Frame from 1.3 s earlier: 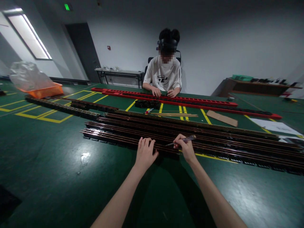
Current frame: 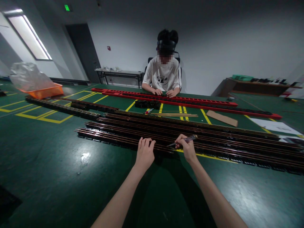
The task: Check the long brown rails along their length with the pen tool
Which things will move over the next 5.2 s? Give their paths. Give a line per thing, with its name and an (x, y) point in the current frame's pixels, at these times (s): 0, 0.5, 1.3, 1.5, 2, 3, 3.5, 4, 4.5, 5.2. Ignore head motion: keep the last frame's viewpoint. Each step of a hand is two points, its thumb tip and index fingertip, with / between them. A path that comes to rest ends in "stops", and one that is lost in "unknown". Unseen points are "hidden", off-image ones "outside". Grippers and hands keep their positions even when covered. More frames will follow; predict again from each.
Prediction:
pen-shaped tool: (184, 141) (185, 141) (187, 140) (180, 144) (168, 150) (146, 169) (106, 183) (99, 196) (98, 200) (106, 202)
short brown rail section: (123, 141) (124, 141) (123, 142) (123, 141) (119, 142) (61, 174) (1, 196) outside outside outside
left hand: (149, 149)/(155, 142) (149, 149)/(155, 142) (149, 148)/(154, 143) (149, 148)/(155, 142) (149, 148)/(155, 143) (135, 171)/(132, 159) (100, 180)/(108, 171) (75, 187)/(74, 176) (42, 190)/(56, 175) (54, 178)/(59, 172)
right hand: (178, 140)/(177, 144) (179, 140)/(180, 144) (180, 136)/(178, 139) (174, 140)/(171, 138) (163, 148)/(163, 148) (140, 167)/(139, 170) (105, 182)/(96, 183) (95, 197)/(88, 193) (94, 201)/(88, 198) (103, 204)/(96, 201)

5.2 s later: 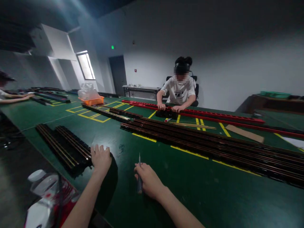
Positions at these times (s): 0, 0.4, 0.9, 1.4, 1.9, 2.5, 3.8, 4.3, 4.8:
pen-shaped tool: (140, 175) (171, 163) (197, 157) (207, 152) (208, 153) (203, 153) (206, 153) stops
short brown rail section: (75, 142) (105, 147) stops
long brown rail: (195, 148) (195, 148) (195, 148) (198, 151) (197, 153) (206, 157) (230, 164) (246, 167) (253, 169)
left hand: (107, 153)/(108, 151) (155, 146)/(156, 142) (177, 143)/(177, 138) (183, 145)/(180, 140) (183, 146)/(180, 143) (190, 151)/(186, 147) (187, 148)/(185, 143) stops
right hand: (137, 175)/(133, 172) (170, 162)/(167, 160) (195, 157)/(192, 152) (202, 151)/(204, 151) (200, 151)/(205, 153) (199, 155)/(199, 152) (205, 158)/(202, 152) (208, 159)/(205, 150) (207, 157)/(205, 150)

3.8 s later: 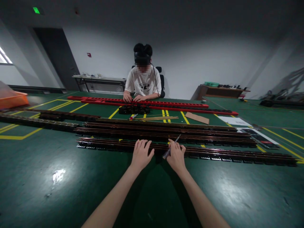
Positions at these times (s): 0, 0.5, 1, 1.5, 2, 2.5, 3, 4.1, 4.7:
long brown rail: (190, 152) (201, 152) (205, 152) (213, 154) (216, 154) (218, 154) (223, 154) (224, 155) (215, 154)
left hand: (153, 148)/(151, 142) (152, 147)/(151, 142) (152, 147)/(150, 142) (152, 147)/(150, 142) (152, 147)/(150, 141) (152, 147)/(150, 142) (152, 147)/(150, 142) (150, 146)/(150, 143) (110, 143)/(112, 140)
right hand: (171, 153)/(168, 148) (173, 154)/(170, 146) (172, 151)/(169, 145) (170, 153)/(169, 147) (172, 152)/(169, 146) (165, 150)/(166, 147) (171, 152)/(165, 146) (163, 151)/(165, 148) (163, 151)/(163, 148)

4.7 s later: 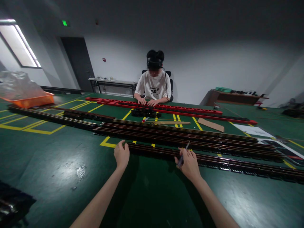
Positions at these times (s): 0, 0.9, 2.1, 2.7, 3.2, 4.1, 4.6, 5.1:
pen-shaped tool: (183, 156) (155, 156) (138, 152) (141, 151) (141, 152) (143, 151) (145, 152) (148, 154)
long brown rail: (237, 166) (208, 160) (199, 157) (203, 158) stops
left hand: (126, 144)/(127, 141) (125, 142)/(129, 142) (124, 141)/(129, 142) (124, 141)/(129, 143) (124, 141)/(129, 143) (124, 142)/(129, 143) (125, 144)/(130, 143) (131, 150)/(133, 144)
right hand: (177, 157)/(178, 153) (147, 152)/(144, 151) (131, 149)/(129, 151) (134, 148)/(132, 150) (133, 148)/(132, 151) (135, 147)/(134, 150) (137, 148)/(137, 149) (140, 151)/(139, 152)

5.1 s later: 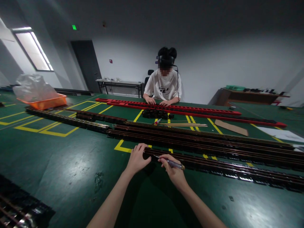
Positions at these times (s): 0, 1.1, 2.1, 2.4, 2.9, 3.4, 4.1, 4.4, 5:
pen-shaped tool: (171, 162) (176, 164) (178, 163) (178, 162) (176, 162) (173, 162) (175, 161) (177, 162) (179, 162)
left hand: (148, 156)/(149, 149) (148, 153)/(150, 148) (148, 153)/(149, 148) (147, 154)/(149, 148) (141, 153)/(148, 147) (145, 155)/(152, 147) (149, 153)/(152, 148) stops
right hand: (161, 158)/(159, 159) (167, 158)/(164, 161) (168, 157)/(166, 159) (168, 157)/(166, 159) (167, 157)/(164, 159) (164, 157)/(162, 157) (166, 157)/(163, 158) (168, 156)/(165, 158) (170, 156)/(167, 158)

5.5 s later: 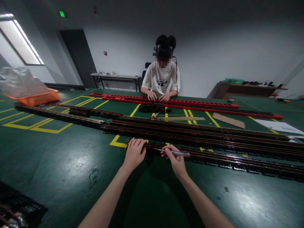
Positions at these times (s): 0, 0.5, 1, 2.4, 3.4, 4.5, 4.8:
pen-shaped tool: (174, 153) (174, 150) (173, 148) (180, 154) stops
right hand: (165, 148)/(163, 150) (165, 146)/(162, 148) (164, 146)/(162, 148) (171, 151)/(168, 150) stops

